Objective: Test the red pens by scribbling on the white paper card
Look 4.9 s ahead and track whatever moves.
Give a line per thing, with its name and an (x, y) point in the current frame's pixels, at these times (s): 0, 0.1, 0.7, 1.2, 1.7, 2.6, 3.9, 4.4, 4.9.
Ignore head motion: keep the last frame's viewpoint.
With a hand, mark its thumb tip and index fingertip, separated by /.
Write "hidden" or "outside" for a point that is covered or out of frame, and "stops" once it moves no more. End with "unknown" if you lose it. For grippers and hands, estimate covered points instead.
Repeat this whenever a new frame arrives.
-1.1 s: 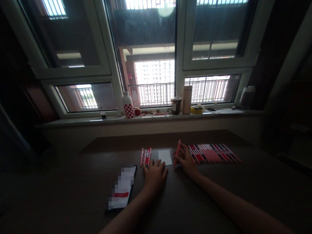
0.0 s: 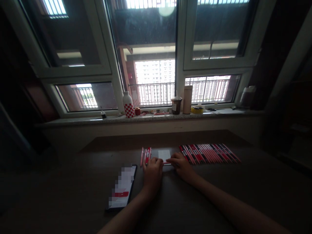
red pen: (167, 162) (167, 162) (166, 160) (179, 152) (180, 153) stops
left hand: (162, 163)/(163, 163) (161, 163)/(163, 163) (159, 164)/(159, 155) (161, 167)/(160, 158) (161, 168)/(161, 159) (161, 168)/(161, 160) (161, 166)/(156, 158) stops
right hand: (171, 162)/(165, 160) (172, 162)/(166, 160) (175, 160)/(171, 160) (182, 156)/(180, 156) (183, 156)/(183, 154) (183, 155)/(182, 155) (171, 165)/(167, 164) stops

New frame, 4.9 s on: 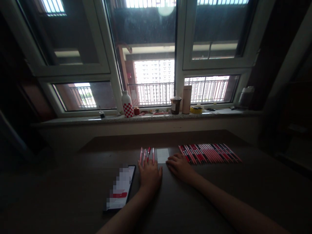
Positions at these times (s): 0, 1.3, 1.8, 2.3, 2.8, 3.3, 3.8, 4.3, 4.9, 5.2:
red pen: (153, 155) (164, 157) (165, 162) stops
left hand: (161, 167)/(157, 159) (155, 165)/(161, 163) (159, 164)/(164, 164) (159, 164)/(160, 162) (159, 164)/(160, 165) (157, 165)/(160, 165) (156, 164)/(160, 165) (157, 164)/(161, 163) stops
right hand: (169, 166)/(166, 163) (173, 160)/(167, 154) (170, 162)/(167, 160) stops

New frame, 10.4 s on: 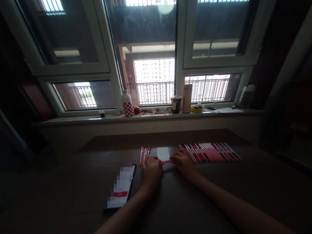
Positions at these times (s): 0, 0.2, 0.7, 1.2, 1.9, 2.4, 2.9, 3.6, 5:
red pen: (166, 162) (166, 161) (171, 158) (174, 157) (172, 158) (171, 160) stops
left hand: (161, 163)/(162, 163) (162, 162)/(162, 162) (161, 160)/(160, 161) (159, 161)/(156, 160) (160, 163)/(154, 159) (165, 167)/(163, 158) (167, 169)/(167, 162) (167, 168)/(168, 163) (167, 169)/(168, 165)

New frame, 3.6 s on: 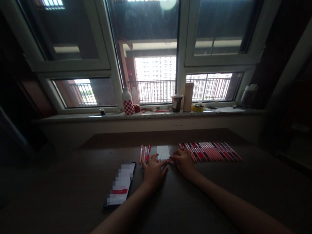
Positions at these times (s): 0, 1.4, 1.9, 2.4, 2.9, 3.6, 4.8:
left hand: (167, 167)/(168, 161) (167, 167)/(167, 163) (167, 167)/(167, 163) (171, 169)/(170, 161) (170, 169)/(169, 161) (170, 169)/(170, 162) (164, 166)/(163, 165)

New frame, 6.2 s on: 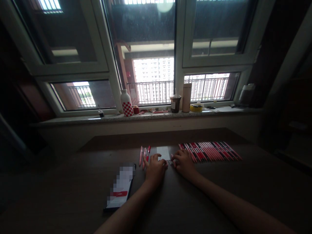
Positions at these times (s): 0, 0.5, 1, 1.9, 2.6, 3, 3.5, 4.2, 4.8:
left hand: (166, 166)/(166, 164) (165, 164)/(166, 161) (161, 164)/(162, 160) (162, 161)/(164, 161) (164, 162)/(166, 162) (164, 163)/(165, 162) (161, 161)/(162, 160) (153, 163)/(159, 156) (157, 158)/(156, 156)
right hand: (176, 162)/(172, 161) (177, 163)/(172, 161) (178, 162)/(172, 158) (171, 160)/(167, 156) (171, 161)/(168, 161) (171, 161)/(169, 161) (172, 159)/(171, 159) (174, 159)/(172, 159) (175, 158)/(173, 157)

